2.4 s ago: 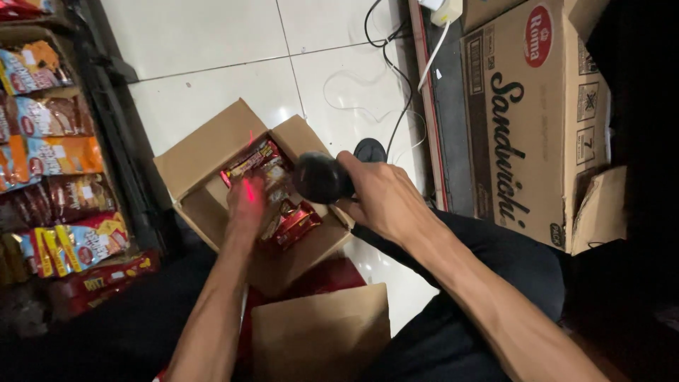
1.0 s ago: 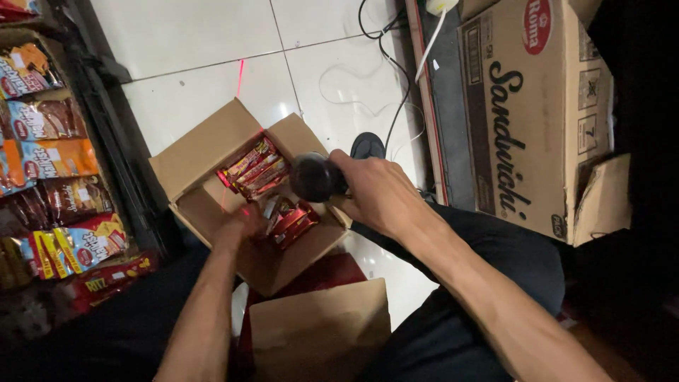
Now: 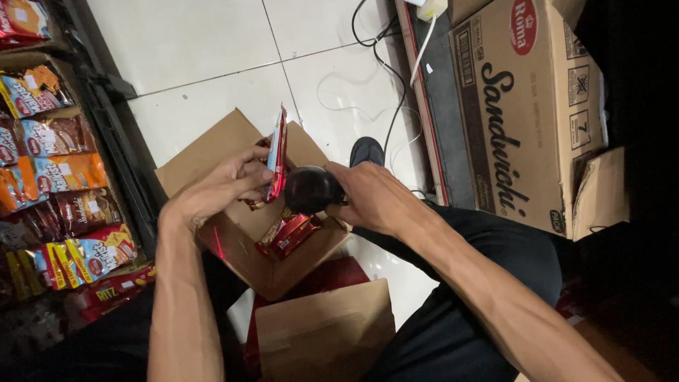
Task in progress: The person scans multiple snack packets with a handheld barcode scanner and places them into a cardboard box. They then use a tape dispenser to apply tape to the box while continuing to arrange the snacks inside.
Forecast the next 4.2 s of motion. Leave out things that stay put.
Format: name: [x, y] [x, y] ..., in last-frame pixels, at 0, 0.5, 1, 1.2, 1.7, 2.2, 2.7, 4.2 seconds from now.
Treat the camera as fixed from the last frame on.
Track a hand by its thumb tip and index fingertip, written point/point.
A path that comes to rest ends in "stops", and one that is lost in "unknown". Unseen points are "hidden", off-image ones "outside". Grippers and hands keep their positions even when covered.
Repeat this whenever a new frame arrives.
light blue and red snack packet: [277, 155] [277, 152] [262, 141] [262, 138] [260, 138] [260, 139] [261, 174] hidden
red snack packet: [283, 230] [283, 230] [283, 230] [283, 230] [283, 230] [283, 230] [283, 230] [269, 179]
left hand: [271, 175]/[274, 155] [272, 175]/[272, 154] [257, 173]/[255, 143] [256, 171]/[255, 140] [250, 174]/[258, 143] [253, 167]/[252, 146] [253, 197]/[251, 178] [266, 184]/[270, 166]
right hand: [342, 213]/[324, 175] [337, 211]/[328, 184] [338, 205]/[328, 173] [340, 203]/[331, 170] [339, 201]/[335, 171] [342, 205]/[333, 173] [338, 198]/[332, 169] [333, 215]/[328, 184]

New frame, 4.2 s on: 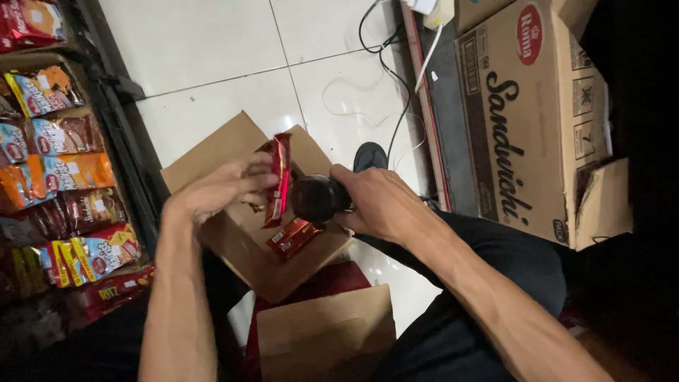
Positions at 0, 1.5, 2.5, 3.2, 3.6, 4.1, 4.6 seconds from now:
black handheld barcode scanner: [319, 198] [321, 182] [322, 192] [323, 195] [332, 168] stops
red snack packet: [278, 180] [284, 128] [292, 123] [313, 122] [310, 135] [261, 174] [258, 164]
red snack packet with yellow patch: [292, 236] [292, 236] [292, 236] [292, 236] [292, 236] [292, 236] [304, 221]
left hand: [275, 185]/[279, 167] [269, 143]/[265, 98] [253, 206]/[277, 117] [266, 210]/[283, 113] [282, 179]/[277, 113] [259, 201]/[262, 189] [290, 226]/[289, 217]
right hand: [342, 217]/[338, 186] [340, 211]/[337, 171] [352, 218]/[345, 182] [349, 219]/[344, 185] [354, 195]/[351, 160] [355, 199]/[353, 167] [354, 196]/[353, 167]

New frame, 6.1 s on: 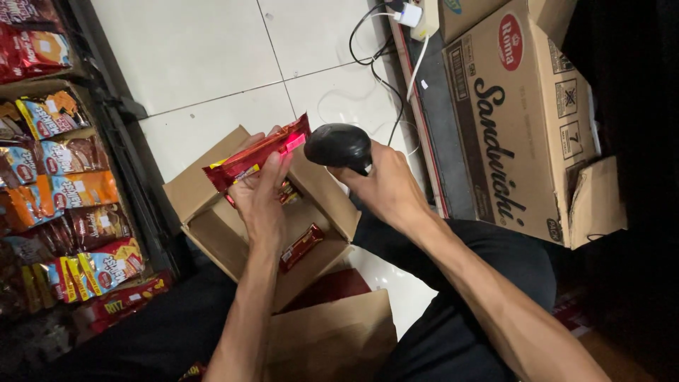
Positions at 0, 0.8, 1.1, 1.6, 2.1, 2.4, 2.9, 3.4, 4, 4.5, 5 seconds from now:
red snack packet with yellow patch: [258, 155] [270, 145] [275, 144] [269, 144] [272, 142] [279, 134] [291, 122] [321, 125] [284, 194] [257, 180] [258, 178]
left hand: [278, 149]/[268, 133] [277, 151]/[257, 133] [278, 150]/[258, 133] [276, 149]/[258, 131] [276, 149]/[258, 131] [240, 146]/[262, 163] [228, 148]/[234, 126] [250, 158]/[250, 141] [255, 214]/[266, 197] [264, 210]/[269, 200] [307, 255]/[302, 237]
right hand: [322, 172]/[339, 167] [327, 165]/[349, 174] [329, 162]/[348, 169] [332, 166]/[328, 149] [331, 169]/[327, 154] [331, 161]/[336, 153] [329, 167]/[344, 163] [340, 174]/[357, 157] [343, 166]/[359, 146] stops

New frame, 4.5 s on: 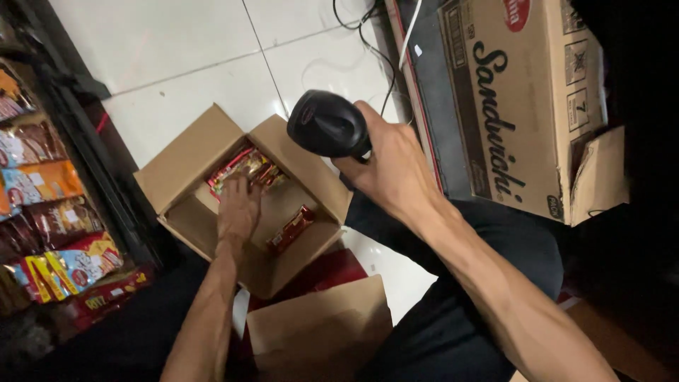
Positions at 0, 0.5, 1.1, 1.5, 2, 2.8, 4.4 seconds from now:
black handheld barcode scanner: [329, 124] [324, 128] [323, 151] [317, 188] [309, 190] [310, 187] [310, 169]
red snack packet: [290, 229] [297, 223] [291, 224] [260, 192] [270, 178] [259, 172] [234, 175]
left hand: [250, 197]/[255, 186] [299, 240]/[293, 222] [282, 245]/[289, 222] [268, 178]/[257, 154] [264, 161]/[257, 146] [252, 157]/[245, 148] [272, 212]/[274, 207]
right hand: [330, 155]/[342, 133] [328, 157]/[340, 135] [336, 177]/[344, 155] [341, 205]/[332, 186] [343, 208]/[321, 174] [331, 208]/[324, 180] [334, 193]/[326, 161]

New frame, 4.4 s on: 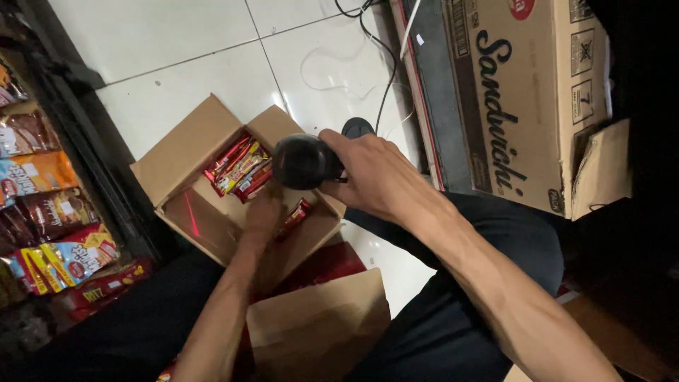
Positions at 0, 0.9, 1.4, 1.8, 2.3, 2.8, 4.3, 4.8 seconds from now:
black handheld barcode scanner: [307, 162] [310, 167] [320, 193] [311, 207] [308, 194] [311, 179] hidden hidden
red snack packet: [294, 218] [289, 219] [259, 199] [287, 200] [268, 206] [250, 188] hidden hidden
left hand: [270, 206]/[272, 202] [289, 225]/[284, 221] [232, 188]/[237, 184] [245, 181]/[248, 179] [258, 193]/[247, 180] [247, 188]/[229, 167] outside outside
right hand: [331, 187]/[322, 155] [328, 193]/[323, 165] [342, 206]/[335, 187] [332, 225]/[337, 208] [329, 215]/[335, 202] [344, 192]/[323, 154] unknown

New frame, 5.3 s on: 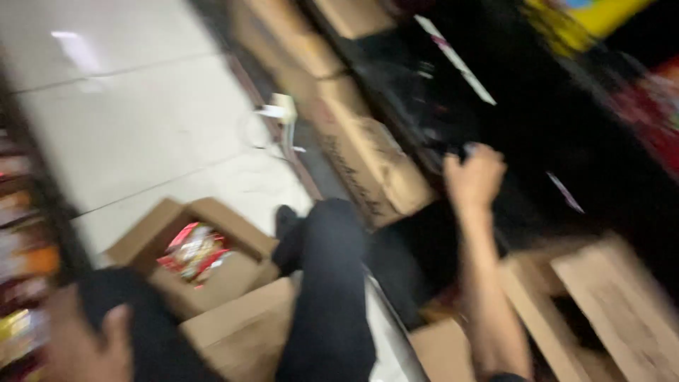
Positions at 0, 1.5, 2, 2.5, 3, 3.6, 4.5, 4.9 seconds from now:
black label tape dispenser gun: [458, 154] [151, 234] [162, 241] [171, 249] [175, 250] [174, 250] [171, 249] [176, 234]
right hand: [448, 163]/[461, 157] [185, 271]/[180, 245] [185, 282]/[183, 253] [190, 289]/[193, 278] [189, 289]/[190, 276] [191, 289]/[190, 276] [189, 289]/[188, 275] [201, 276]/[198, 278]

